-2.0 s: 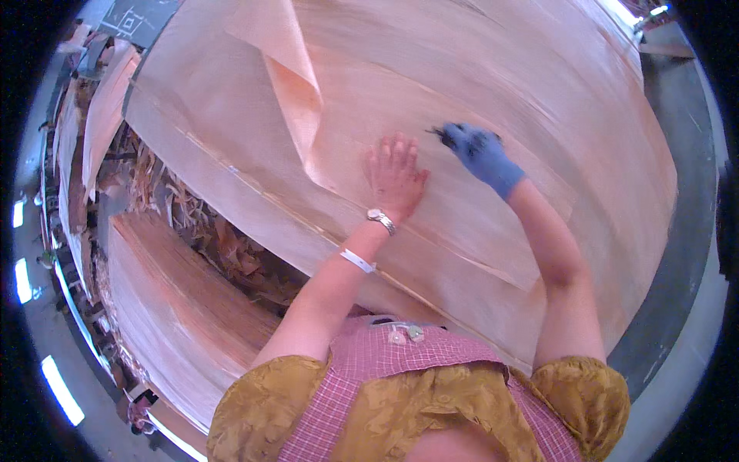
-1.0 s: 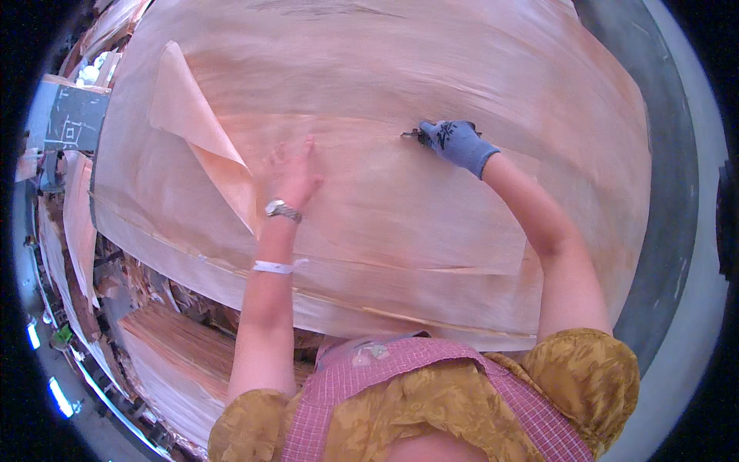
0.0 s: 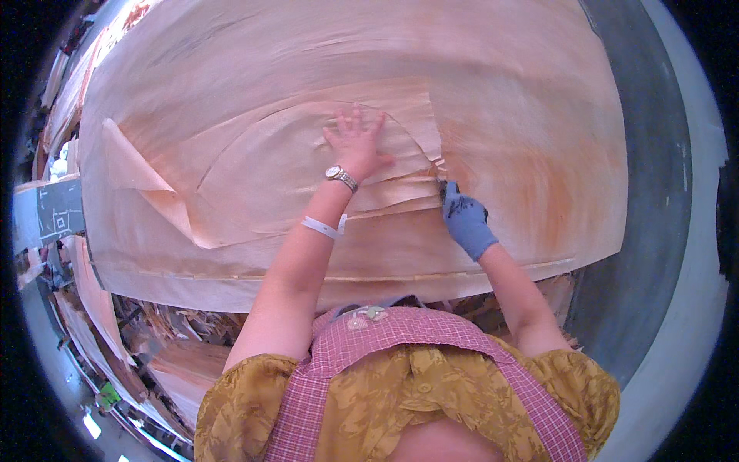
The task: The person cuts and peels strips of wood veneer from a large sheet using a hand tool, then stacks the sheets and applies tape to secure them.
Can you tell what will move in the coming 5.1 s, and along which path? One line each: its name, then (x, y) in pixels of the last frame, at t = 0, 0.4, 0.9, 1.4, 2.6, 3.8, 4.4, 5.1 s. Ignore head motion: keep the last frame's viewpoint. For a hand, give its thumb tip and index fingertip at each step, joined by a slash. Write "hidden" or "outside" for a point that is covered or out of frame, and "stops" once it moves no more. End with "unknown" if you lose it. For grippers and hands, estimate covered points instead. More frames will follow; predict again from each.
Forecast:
small dark cutting knife: (443, 188) (475, 181) (460, 191) (445, 181) (329, 105) (307, 160) (353, 193) (433, 252)
long curled veneer piece: (167, 206) (167, 206) (167, 206) (167, 206) (166, 210) (105, 240) (113, 208) (113, 208)
left hand: (389, 163)/(383, 113) (391, 161)/(383, 112) (400, 159)/(390, 110) (428, 201)/(433, 177) (419, 202)/(427, 186) (83, 264)/(79, 275) (159, 100)/(172, 95) (378, 157)/(382, 139)
right hand: (450, 203)/(454, 187) (465, 189)/(466, 177) (459, 198)/(466, 198) (453, 189)/(455, 181) (320, 127)/(318, 126) (309, 164)/(311, 134) (252, 211)/(249, 178) (413, 276)/(411, 278)

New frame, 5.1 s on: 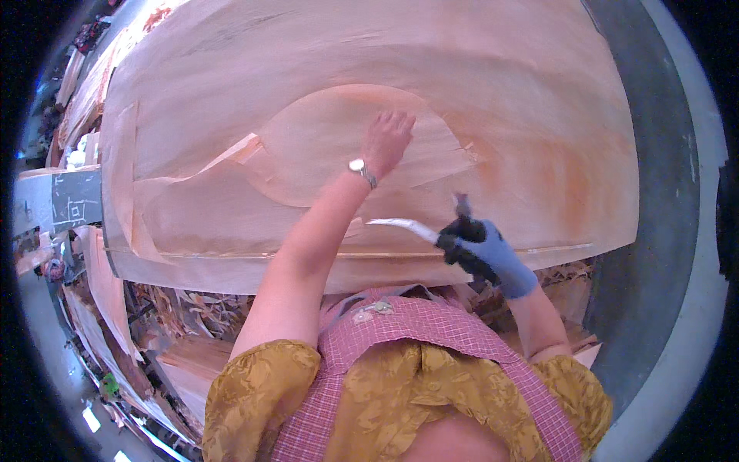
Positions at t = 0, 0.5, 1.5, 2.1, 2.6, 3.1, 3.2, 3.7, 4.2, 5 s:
small dark cutting knife: (464, 215) (507, 183) (428, 113) (355, 96) (343, 187) (339, 199) (334, 188) (253, 149) (255, 140) (283, 83)
white tape strip: (410, 226) (469, 160) (407, 123) (339, 105) (324, 194) (287, 179) (280, 176) (248, 163) (255, 162) (268, 57)
left hand: (409, 136)/(413, 120) (442, 207)/(447, 177) (359, 134)/(352, 111) (327, 115)/(328, 98) (289, 172)/(293, 153) (315, 226)/(318, 209) (305, 212)/(308, 194) (164, 130)/(152, 120) (244, 179)/(245, 157) (248, 154)/(254, 134)
right hand: (446, 237)/(443, 242) (488, 187)/(484, 188) (412, 127)/(415, 135) (347, 106)/(353, 110) (332, 198)/(331, 203) (340, 205)/(347, 202) (328, 200)/(333, 195) (245, 164)/(256, 161) (249, 149)/(258, 156) (271, 97)/(275, 95)

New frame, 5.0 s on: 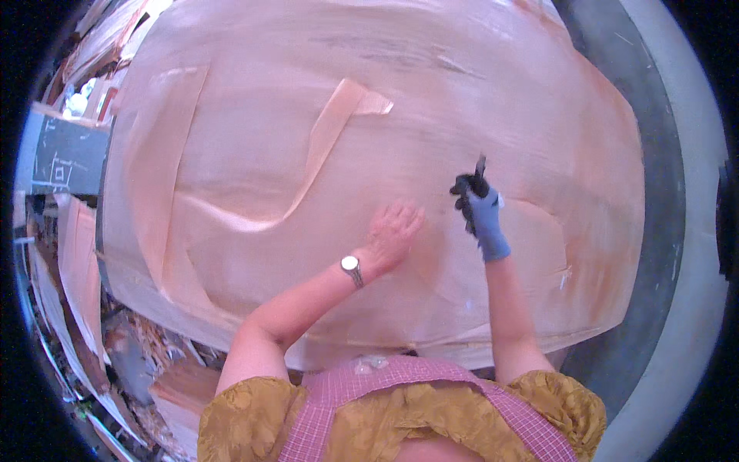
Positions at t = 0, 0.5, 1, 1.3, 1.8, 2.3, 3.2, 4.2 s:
small dark cutting knife: (479, 174) (485, 63) (469, 58) (469, 63) (467, 185) (438, 299) (286, 436) hidden
long curled veneer piece: (169, 202) (169, 202) (169, 202) (169, 202) (169, 202) (175, 199) (282, 420) (196, 333)
white tape strip: (453, 124) (464, 64) (450, 69) (449, 69) hidden hidden hidden hidden
long thin bamboo stick: (358, 344) (358, 344) (358, 344) (358, 344) (358, 344) (358, 344) (358, 344) (212, 323)
left hand: (407, 234)/(419, 211) (455, 97)/(452, 69) (453, 93)/(448, 68) (453, 94)/(448, 70) (302, 179)/(276, 145) (160, 197)/(127, 208) (195, 419)/(204, 422) (151, 322)/(159, 325)
right hand: (461, 182)/(459, 179) (472, 59)/(471, 61) (454, 65)/(456, 70) (456, 72)/(472, 77) (447, 191)/(451, 197) (419, 300)/(422, 298) (276, 426)/(291, 418) (126, 316)/(125, 298)

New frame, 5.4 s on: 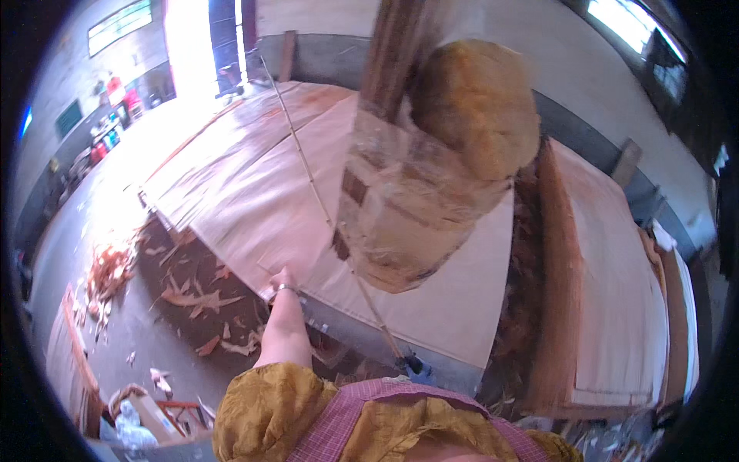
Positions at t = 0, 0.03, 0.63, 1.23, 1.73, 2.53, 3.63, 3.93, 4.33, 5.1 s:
long thin bamboo stick: (321, 206) (327, 189) (448, 239) (446, 313) (431, 363) hidden hidden hidden hidden hidden
large thin veneer sheet: (318, 219) (319, 217) (425, 209) (461, 231) (474, 247) (501, 248) (628, 288) (645, 301) (644, 306) (628, 310)
left hand: (285, 265)/(280, 272) (287, 264)/(282, 272) (303, 225)/(301, 228) (502, 257)/(497, 257) (526, 307)/(523, 306) (568, 329)/(564, 328) (551, 343)/(550, 349) (598, 346)/(596, 347) (600, 356)/(598, 360) (583, 378)/(582, 380)
right hand: (404, 365)/(408, 359) (408, 365)/(413, 359) (448, 382)/(449, 386) (460, 379)/(465, 372) (456, 375)/(465, 365) (510, 334)/(503, 328) (663, 355)/(662, 359) (669, 362)/(667, 366) (665, 365)/(663, 367) (645, 379)/(645, 377)

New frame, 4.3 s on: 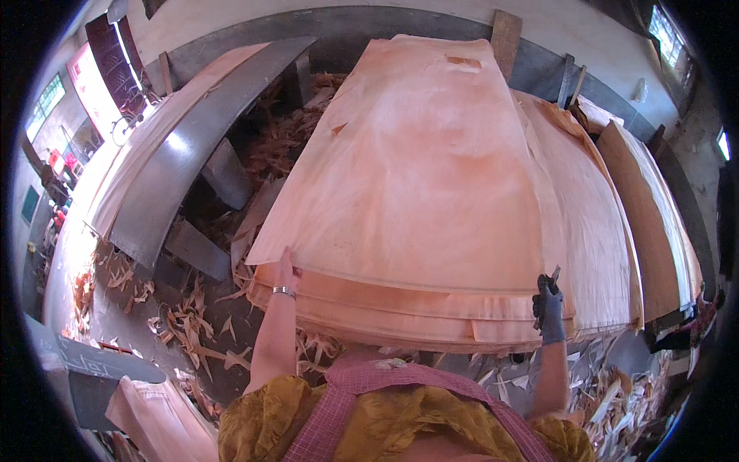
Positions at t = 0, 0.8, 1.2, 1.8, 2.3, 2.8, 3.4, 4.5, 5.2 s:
long thin bamboo stick: hidden hidden hidden hidden hidden hidden hidden (556, 337) (500, 249)
large thin veneer sheet: (416, 162) (420, 180) (418, 203) (416, 219) (411, 233) (428, 242) (447, 232) (442, 193) (442, 193)
left hand: (288, 244)/(293, 252) (317, 282)/(322, 286) (312, 290)/(317, 290) (301, 284)/(303, 290) (289, 292)/(291, 295) (293, 288)/(295, 294) (424, 318)/(433, 303) (460, 326)/(468, 319) (456, 344)/(471, 334)
right hand: (543, 277)/(542, 281) (530, 301)/(533, 297) (525, 311)/(531, 304) (513, 317)/(521, 310) (511, 316)/(518, 308) (510, 315)/(518, 308) (517, 340)/(527, 336) (534, 401)/(535, 405) (495, 357)/(497, 357)

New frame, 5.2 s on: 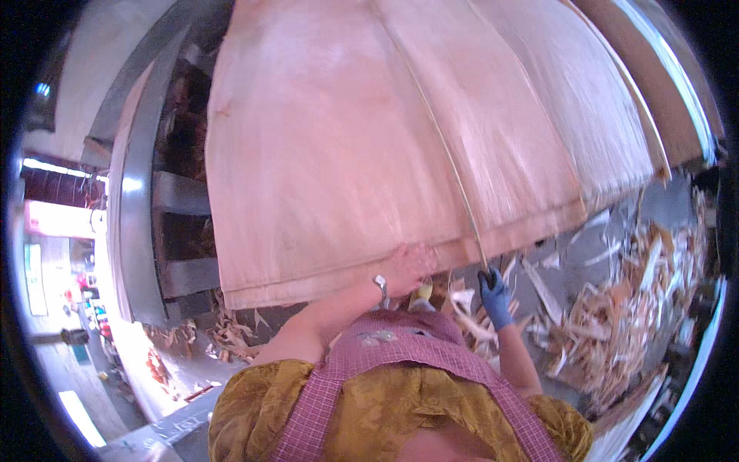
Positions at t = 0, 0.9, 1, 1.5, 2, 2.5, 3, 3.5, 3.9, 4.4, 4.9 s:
long thin bamboo stick: (441, 139) (427, 93) (424, 93) (345, 117) (401, 112) (434, 119) (386, 153) (371, 126) (366, 143) (327, 141) (295, 191)
left hand: (421, 280)/(435, 263) (370, 267)/(377, 257) (366, 267)/(373, 258) (371, 255)/(377, 248) (431, 245)/(429, 238) (472, 247)/(468, 254) (418, 211)/(419, 217) (417, 209)/(415, 211) (406, 212)/(403, 210) (384, 220)/(382, 223) (343, 228)/(340, 232)
right hand: (482, 275)/(486, 273) (480, 276)/(486, 281) (476, 288)/(482, 294) (443, 315)/(448, 316) (458, 335)/(462, 339) (466, 344)/(468, 345) (457, 345)/(460, 341) (448, 340)/(445, 337) (434, 340)/(434, 335) (436, 336)/(437, 332) (415, 333)/(414, 329)

